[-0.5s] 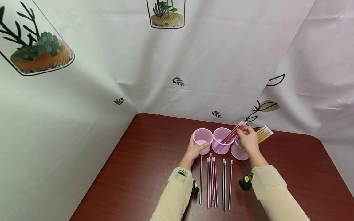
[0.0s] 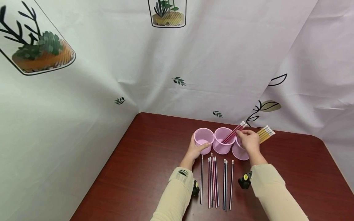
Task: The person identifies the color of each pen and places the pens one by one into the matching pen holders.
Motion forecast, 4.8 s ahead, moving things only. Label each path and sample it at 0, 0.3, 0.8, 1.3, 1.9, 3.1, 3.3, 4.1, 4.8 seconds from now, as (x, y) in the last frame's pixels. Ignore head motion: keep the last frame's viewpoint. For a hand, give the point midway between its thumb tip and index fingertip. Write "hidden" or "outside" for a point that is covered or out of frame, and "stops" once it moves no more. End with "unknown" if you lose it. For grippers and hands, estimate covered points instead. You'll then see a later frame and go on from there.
red pencil: (215, 182) (215, 182) (215, 182) (215, 182) (217, 182) (220, 171) (223, 165) (235, 134) (235, 133)
right hand: (239, 132) (238, 132) (217, 155) (214, 170) (216, 171) (220, 159) (222, 153) (240, 121) (243, 128)

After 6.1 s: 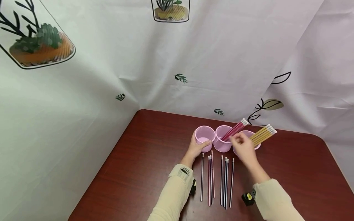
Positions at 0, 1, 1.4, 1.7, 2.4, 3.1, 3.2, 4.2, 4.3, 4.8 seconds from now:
red pencil: (213, 174) (215, 175) (215, 175) (217, 175) (223, 168) (236, 129) (237, 128) (237, 132) stops
right hand: (231, 141) (215, 167) (215, 167) (215, 167) (221, 160) (239, 125) (241, 122) (241, 131) (241, 131) (229, 139)

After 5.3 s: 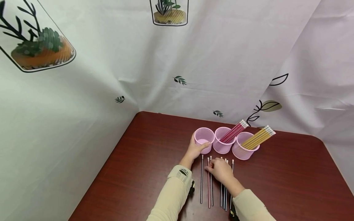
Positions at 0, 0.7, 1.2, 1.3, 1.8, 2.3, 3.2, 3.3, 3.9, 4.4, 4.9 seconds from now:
red pencil: (209, 182) (210, 183) (209, 180) (210, 179) (216, 164) (238, 132) (236, 135) (236, 135) (236, 135) (236, 135) hidden
left hand: (202, 137) (202, 138) (201, 138) (201, 138) (202, 138) (202, 138) (202, 138) (202, 138) (202, 138) (197, 158) (200, 172)
right hand: (207, 171) (210, 173) (210, 169) (211, 168) (219, 153) (241, 127) (242, 132) (242, 133) (262, 141) (248, 145) (248, 145)

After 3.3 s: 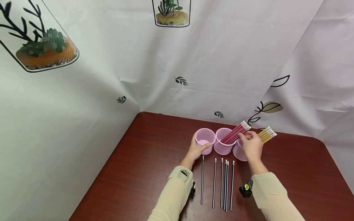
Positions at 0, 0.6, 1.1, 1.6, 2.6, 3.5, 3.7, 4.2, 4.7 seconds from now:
dark blue pencil: (202, 180) (202, 180) (202, 180) (203, 181) (209, 150) (204, 127) (204, 130) (205, 138) (206, 139)
left hand: (203, 138) (203, 139) (197, 159) (201, 172) (202, 140) (192, 123) (191, 128) (193, 136) (192, 138)
right hand: (243, 134) (263, 142) (249, 146) stops

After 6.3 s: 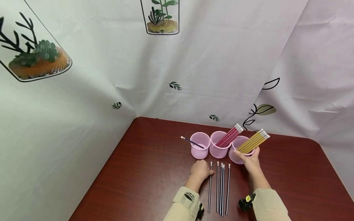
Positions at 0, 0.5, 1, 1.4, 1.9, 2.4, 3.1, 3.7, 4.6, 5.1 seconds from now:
dark blue pencil: (210, 187) (210, 186) (211, 178) (208, 166) (207, 149) (202, 134) (196, 138) (194, 143) stops
left hand: (210, 175) (209, 175) (209, 167) (209, 157) (207, 144) (199, 131) (190, 135) (188, 143) (185, 146) (204, 156)

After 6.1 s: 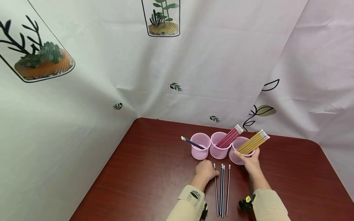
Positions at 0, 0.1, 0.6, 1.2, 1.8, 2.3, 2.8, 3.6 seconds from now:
dark blue pencil: (216, 189) (216, 190) (213, 187) (210, 174) (205, 150) (198, 141) (194, 139) (193, 143)
left hand: (213, 175) (213, 175) (212, 173) (208, 158) (197, 139) (189, 133) (186, 137) (184, 143)

